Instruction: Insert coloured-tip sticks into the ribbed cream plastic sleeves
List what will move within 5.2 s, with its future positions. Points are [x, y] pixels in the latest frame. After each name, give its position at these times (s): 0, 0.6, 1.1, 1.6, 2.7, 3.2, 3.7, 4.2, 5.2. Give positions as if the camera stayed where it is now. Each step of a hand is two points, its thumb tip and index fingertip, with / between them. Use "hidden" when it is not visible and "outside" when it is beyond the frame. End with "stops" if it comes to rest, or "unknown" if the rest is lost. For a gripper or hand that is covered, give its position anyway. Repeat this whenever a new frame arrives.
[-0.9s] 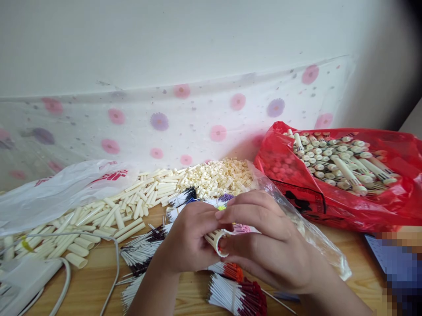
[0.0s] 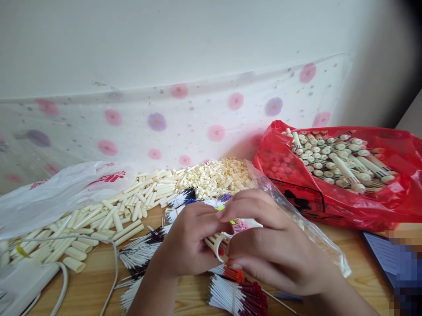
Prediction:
ribbed cream plastic sleeve: [218, 244] [219, 245] [218, 239] [206, 209] [211, 213] [196, 203] [208, 210] [208, 210] [204, 238]
yellow-tipped stick: hidden hidden hidden hidden hidden hidden [224, 214] [229, 212] [226, 253]
left hand: [243, 251]/[232, 242] [240, 246]/[232, 238] [240, 244]/[228, 235] [207, 211]/[207, 213] [214, 219]/[211, 216] [208, 209]/[204, 206] [221, 217]/[217, 216] [220, 216]/[213, 219] [219, 233]/[218, 231]
right hand: [235, 263]/[229, 259] [228, 270]/[226, 253] [228, 244]/[224, 243] [219, 210]/[219, 207] [232, 211]/[235, 207] [243, 205]/[243, 210] [226, 214]/[223, 196] [221, 214]/[220, 212] [235, 256]/[216, 258]

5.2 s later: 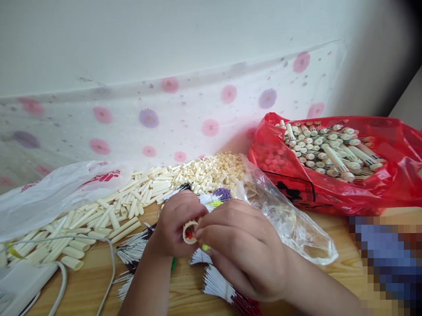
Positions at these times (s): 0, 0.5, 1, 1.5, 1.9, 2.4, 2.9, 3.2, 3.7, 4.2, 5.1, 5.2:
ribbed cream plastic sleeve: [191, 232] [192, 232] [194, 236] [192, 236] [190, 236] [196, 233] [199, 235] [197, 238] [198, 236] [200, 223] [215, 206] [213, 203]
yellow-tipped stick: [204, 246] [199, 235] [199, 236] hidden hidden hidden hidden hidden hidden hidden hidden hidden
left hand: [205, 226]/[206, 225] [210, 228]/[207, 221] [210, 234]/[211, 225] [208, 232]/[205, 232] [204, 232]/[207, 226] [207, 228]/[204, 230] [205, 234]/[206, 233] [206, 237]/[205, 237] [205, 235]/[203, 236] [202, 225]/[200, 226] [213, 212]/[211, 209] [212, 208]/[211, 204]
right hand: [213, 248]/[194, 251] [209, 243]/[194, 242] [207, 242]/[202, 248] [204, 233]/[200, 241] [206, 237]/[196, 236] [214, 244]/[208, 248] [210, 248]/[202, 247] [208, 253]/[198, 247] [208, 249]/[197, 245] [213, 232]/[199, 230] [223, 198]/[223, 192] [223, 200]/[223, 195]

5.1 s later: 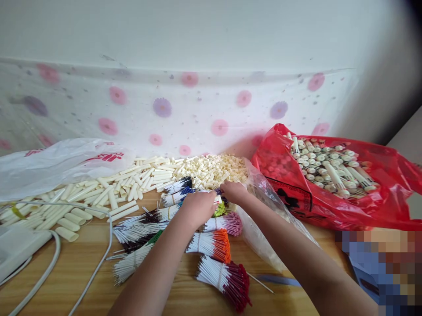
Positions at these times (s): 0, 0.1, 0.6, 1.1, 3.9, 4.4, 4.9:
ribbed cream plastic sleeve: [217, 200] [215, 197] [215, 203] [219, 198] hidden hidden [204, 214]
purple-tipped stick: hidden hidden hidden [232, 190] hidden [230, 216] [223, 218]
right hand: [223, 195]/[223, 190] [222, 197]/[223, 193] [228, 197]/[228, 190] [241, 190]/[243, 188] unknown

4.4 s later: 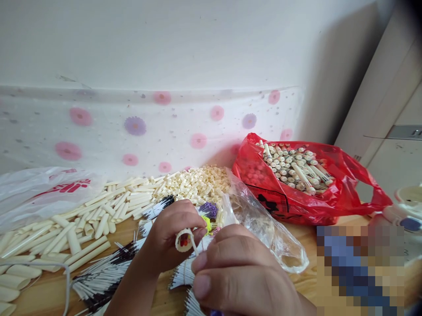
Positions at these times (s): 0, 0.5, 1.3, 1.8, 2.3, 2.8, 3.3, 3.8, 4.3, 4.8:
ribbed cream plastic sleeve: hidden [181, 244] [184, 259] [180, 268] [184, 243] [179, 217] [127, 201] [135, 208] [163, 212] [164, 234]
black-tipped stick: hidden hidden hidden hidden hidden hidden hidden hidden [170, 233] [179, 254]
right hand: [213, 311]/outside [198, 272]/[187, 275] [195, 271]/[188, 273] [184, 296]/[181, 281] [186, 258]/[181, 256] [189, 225]/[183, 224] [166, 201]/[167, 198] [175, 199]/[175, 196] [182, 219]/[178, 220] [189, 250]/[179, 242]

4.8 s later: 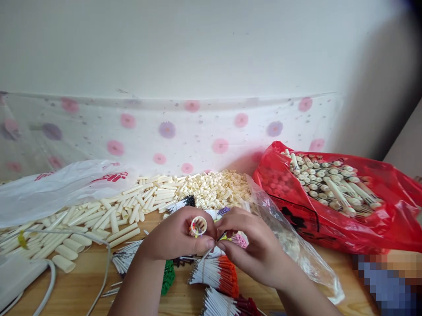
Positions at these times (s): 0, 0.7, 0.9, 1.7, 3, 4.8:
ribbed cream plastic sleeve: [197, 226] [204, 229] [205, 235] [214, 239] [210, 225] hidden
black-tipped stick: [214, 246] [258, 247] [273, 271] hidden hidden hidden
left hand: [213, 241]/[211, 241] [224, 231]/[226, 226] [222, 231]/[222, 235] [226, 229]/[225, 233] [210, 223]/[216, 223] unknown
right hand: [221, 245]/[216, 234] [286, 263]/[306, 259] unknown

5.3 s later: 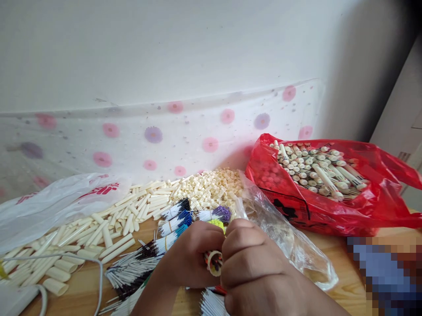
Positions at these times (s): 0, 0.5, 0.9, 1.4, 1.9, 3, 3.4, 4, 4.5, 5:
ribbed cream plastic sleeve: hidden [201, 253] [203, 253] [198, 248] [199, 252] [200, 237] [172, 209] [171, 215] [198, 212] [193, 206]
black-tipped stick: hidden hidden [207, 253] [198, 253] [198, 257] [200, 238] hidden hidden hidden hidden
dark-blue-tipped stick: hidden hidden hidden hidden hidden hidden hidden hidden [209, 212] [208, 202]
right hand: outside [233, 275]/[219, 281] [225, 264]/[214, 268] [211, 262]/[204, 263] [208, 264]/[202, 260] [210, 240]/[202, 243] [201, 212]/[198, 213] [187, 220]/[187, 216] [203, 214]/[203, 212] [208, 207]/[214, 191]

